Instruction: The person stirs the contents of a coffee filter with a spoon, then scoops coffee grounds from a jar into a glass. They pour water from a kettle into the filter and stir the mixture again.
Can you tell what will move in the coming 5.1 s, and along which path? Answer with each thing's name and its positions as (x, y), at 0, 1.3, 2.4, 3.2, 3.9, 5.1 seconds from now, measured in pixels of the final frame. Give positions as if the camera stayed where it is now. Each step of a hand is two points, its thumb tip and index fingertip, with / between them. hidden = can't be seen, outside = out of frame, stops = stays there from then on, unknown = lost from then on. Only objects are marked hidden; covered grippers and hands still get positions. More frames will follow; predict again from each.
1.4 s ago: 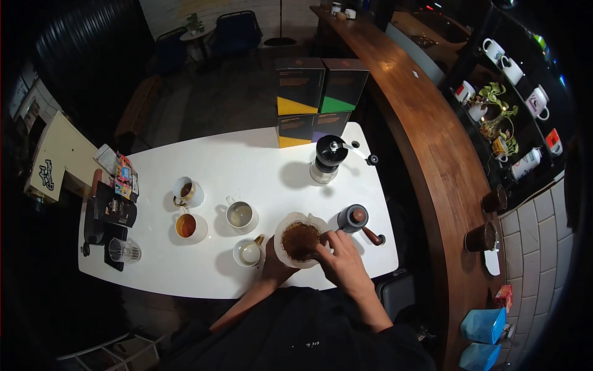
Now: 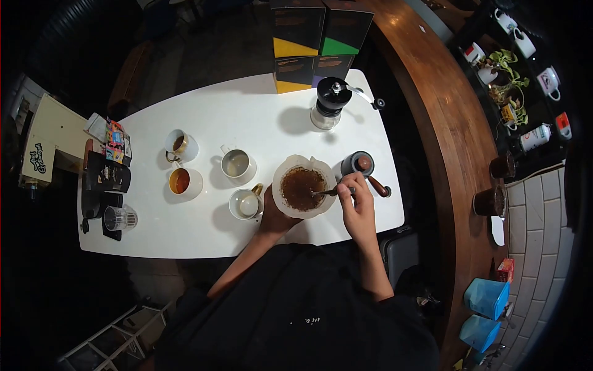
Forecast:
metal spoon: (325, 193) (306, 184) (298, 189) (315, 195) (330, 188) (330, 188)
right hand: (338, 186)/(338, 190) (316, 202)/(319, 190) (312, 209)/(313, 195) (328, 204)/(333, 197) (375, 207)/(401, 192) outside

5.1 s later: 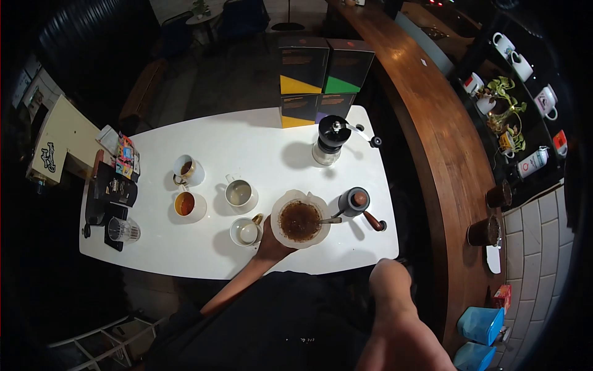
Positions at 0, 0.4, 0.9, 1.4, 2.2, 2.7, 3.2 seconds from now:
metal spoon: (326, 221) (326, 221) (319, 221) (313, 227) (307, 228) (300, 223) (319, 225)
right hand: outside (343, 227)/(354, 225) (321, 222)/(331, 223) (315, 229)/(322, 226) (314, 236)/(319, 232) (309, 235)/(311, 227) (326, 230)/(334, 227)

